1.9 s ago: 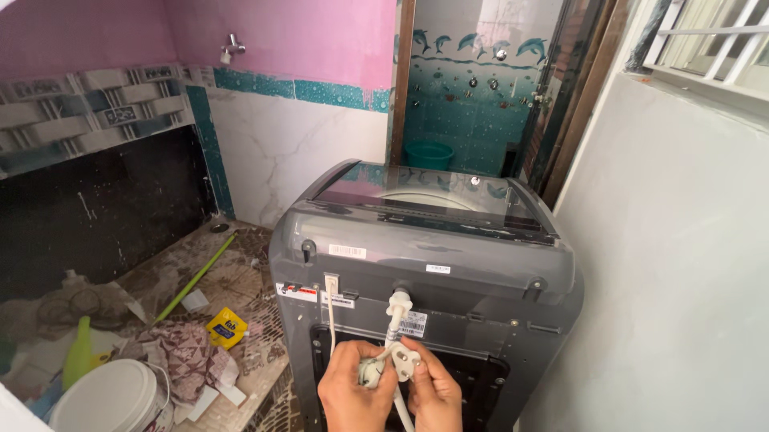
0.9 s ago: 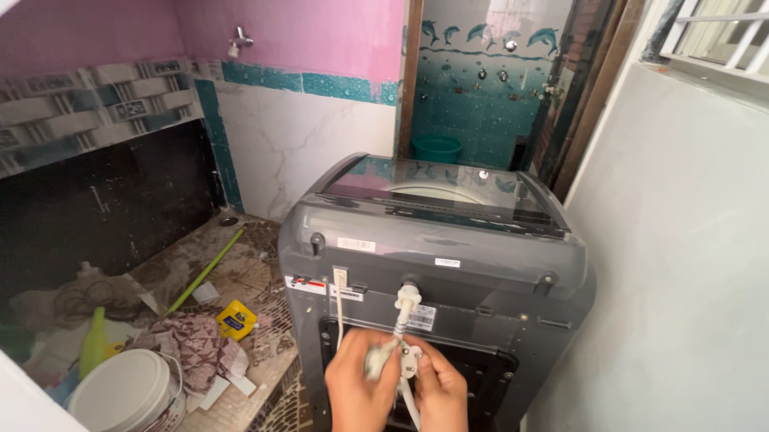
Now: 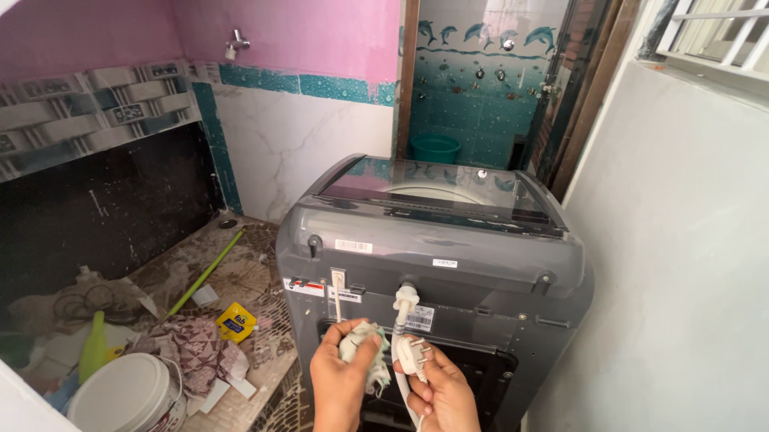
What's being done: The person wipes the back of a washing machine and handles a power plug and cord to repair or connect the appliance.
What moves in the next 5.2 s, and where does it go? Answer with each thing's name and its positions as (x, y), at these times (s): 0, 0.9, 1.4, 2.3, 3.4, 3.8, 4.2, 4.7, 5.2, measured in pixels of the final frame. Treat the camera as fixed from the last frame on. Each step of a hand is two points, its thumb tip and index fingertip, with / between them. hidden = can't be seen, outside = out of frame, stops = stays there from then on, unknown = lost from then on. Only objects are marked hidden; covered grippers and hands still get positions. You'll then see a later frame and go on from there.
white three-pin power plug with cord: (412, 356) (432, 356) (432, 352) (432, 357) (422, 344) (409, 349) (415, 345) (423, 342) (424, 351)
pale green patterned cloth: (364, 353) (410, 351) (415, 358) (426, 369) (401, 355) (389, 339) (386, 340) (395, 351) (399, 369)
left hand: (375, 338)/(368, 326) (406, 368)/(425, 357) (405, 363)/(416, 352) (408, 370)/(417, 354) (404, 340)/(397, 332) (391, 332)/(385, 329) (392, 327)/(386, 326) (407, 351)/(398, 334) (411, 350)/(406, 340)
right hand: (430, 353)/(410, 340) (445, 345)/(429, 340) (445, 344)/(429, 337) (441, 347)/(424, 341) (423, 348)/(423, 327) (417, 352)/(414, 334) (427, 349)/(417, 328) (432, 350)/(420, 329) (432, 358)/(426, 333)

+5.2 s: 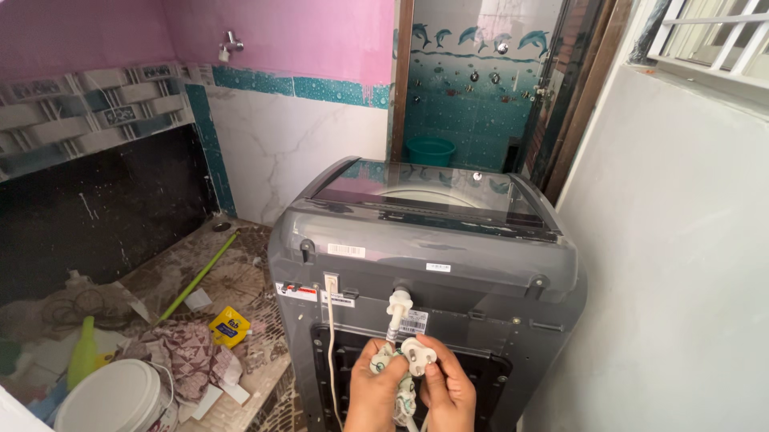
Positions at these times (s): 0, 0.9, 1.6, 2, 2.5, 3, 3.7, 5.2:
white three-pin power plug with cord: (418, 355) (423, 346) (407, 353) (408, 348) (406, 356) (411, 347) (452, 345) (422, 353)
pale green patterned cloth: (393, 374) (402, 371) (383, 367) (399, 390) (377, 370) (380, 357) (429, 350) (394, 364)
left hand: (405, 355)/(400, 345) (410, 353)/(397, 343) (393, 349)/(385, 340) (402, 376)/(395, 361) (385, 356)/(376, 346) (395, 351)/(387, 347) (437, 348)/(427, 335) (396, 346)/(394, 339)
right hand: (426, 363)/(420, 338) (428, 354)/(422, 333) (412, 360)/(406, 338) (415, 359)/(411, 336) (410, 365)/(408, 344) (426, 354)/(421, 341) (465, 355)/(444, 327) (414, 369)/(421, 339)

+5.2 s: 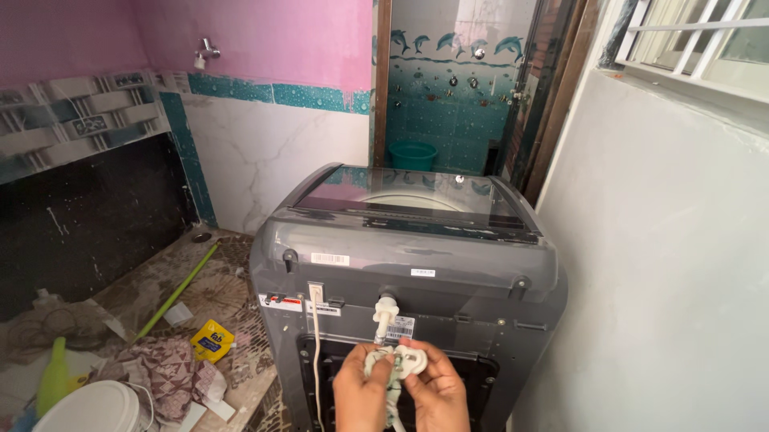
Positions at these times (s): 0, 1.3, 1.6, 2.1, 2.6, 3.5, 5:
white three-pin power plug with cord: (411, 361) (419, 356) (410, 357) (409, 361) (401, 364) (392, 382) (416, 357)
pale green patterned cloth: (383, 373) (395, 359) (365, 349) (369, 360) (366, 358) (360, 370) (403, 377)
left hand: (384, 356)/(382, 348) (398, 364)/(389, 344) (357, 345)/(371, 328) (386, 359)/(361, 330) (382, 362)/(376, 341) (379, 385)/(370, 362) (412, 375)/(399, 355)
right hand: (403, 377)/(409, 346) (410, 371)/(420, 342) (407, 368)/(415, 339) (401, 375)/(409, 343) (400, 379)/(404, 347) (402, 381)/(385, 361) (433, 354)/(416, 337)

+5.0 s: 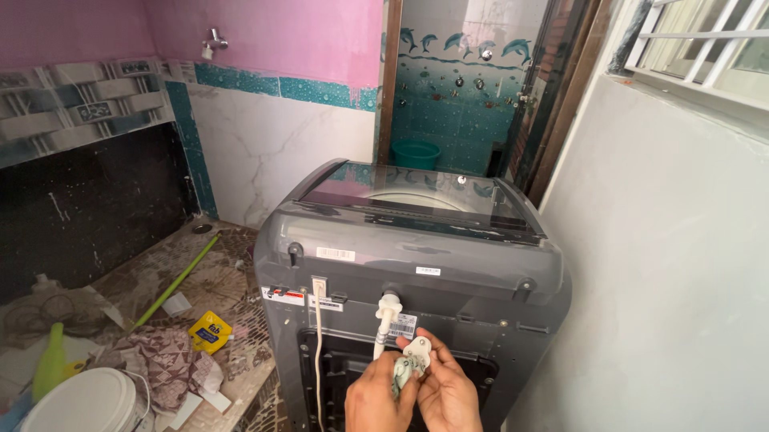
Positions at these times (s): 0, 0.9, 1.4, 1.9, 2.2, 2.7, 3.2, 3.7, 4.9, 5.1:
white three-pin power plug with cord: (417, 353) (419, 351) (414, 352) (412, 351) (418, 354) (417, 350) (410, 351) (403, 357) (412, 370) (414, 361)
pale green patterned cloth: (405, 372) (399, 371) (405, 382) (402, 382) (407, 369) (371, 375) (391, 375) (380, 363) (376, 379) (397, 371)
left hand: (414, 370)/(401, 350) (403, 371)/(392, 351) (397, 367)/(393, 360) (413, 381)/(401, 348) (417, 380)/(409, 341) (376, 366)/(367, 350) (401, 374)/(398, 361) (377, 360)/(377, 343) (371, 354)/(372, 352) (402, 355)/(397, 344)
right hand: (434, 351)/(418, 333) (427, 353)/(421, 332) (413, 359)/(413, 336) (419, 354)/(415, 334) (426, 357)/(422, 336) (428, 356)/(424, 332) (421, 357)/(417, 337) (413, 360)/(407, 341) (415, 377)/(415, 352) (420, 369)/(420, 343)

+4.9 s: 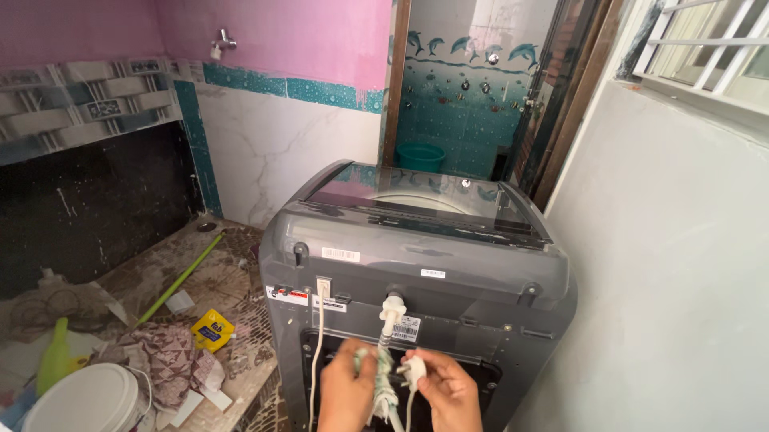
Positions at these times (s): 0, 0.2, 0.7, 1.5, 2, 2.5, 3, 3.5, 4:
white three-pin power plug with cord: (415, 370) (416, 360) (418, 356) (418, 354) (435, 349) (429, 356) (416, 357) (410, 366) (405, 367)
pale green patterned cloth: (379, 378) (400, 371) (400, 390) (393, 386) (396, 382) (410, 348) (393, 371) (394, 362) (380, 362)
left hand: (374, 354)/(375, 352) (405, 355)/(400, 343) (402, 395)/(401, 379) (406, 373)/(400, 354) (410, 377)/(408, 365) (413, 343)/(407, 337) (399, 354)/(393, 349) (402, 354)/(397, 348) (392, 355)/(391, 347)
right hand: (417, 377)/(417, 352) (423, 369)/(423, 343) (438, 356)/(427, 336) (434, 364)/(419, 336) (454, 353)/(438, 329) (427, 359)/(429, 344) (417, 363)/(415, 344) (410, 375)/(409, 355) (399, 376)/(406, 352)

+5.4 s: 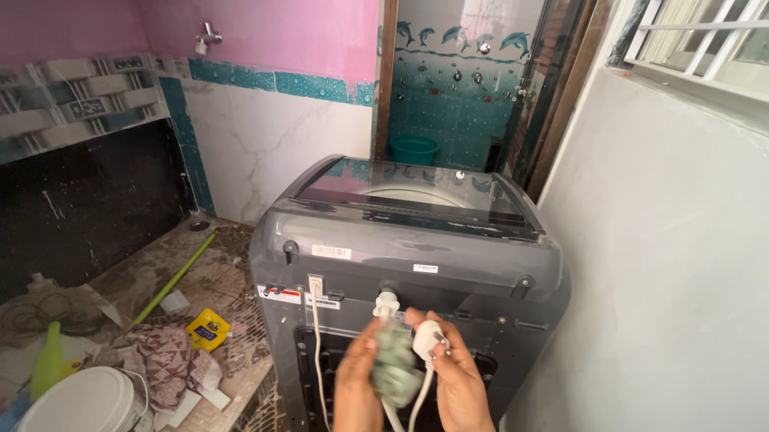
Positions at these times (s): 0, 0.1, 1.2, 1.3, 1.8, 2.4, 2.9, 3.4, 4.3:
white three-pin power plug with cord: (429, 340) (428, 335) (499, 315) (473, 323) (433, 341) (415, 344) (443, 347) (524, 321) (408, 365)
pale green patterned cloth: (394, 362) (421, 385) (391, 402) (407, 385) (423, 394) (397, 363) (423, 376) (410, 356) (387, 321)
left hand: (375, 343)/(381, 322) (407, 355)/(409, 327) (396, 390)/(394, 374) (402, 373)/(402, 353) (427, 376)/(447, 386) (399, 368)/(390, 350) (425, 378)/(413, 356) (388, 394)/(382, 379) (373, 294)/(381, 293)
right hand: (439, 344)/(427, 319) (439, 340)/(426, 315) (506, 324)/(487, 307) (485, 331)/(464, 316) (443, 352)/(423, 337) (450, 352)/(425, 331) (453, 356)/(446, 320) (539, 334)/(532, 295) (429, 356)/(412, 339)

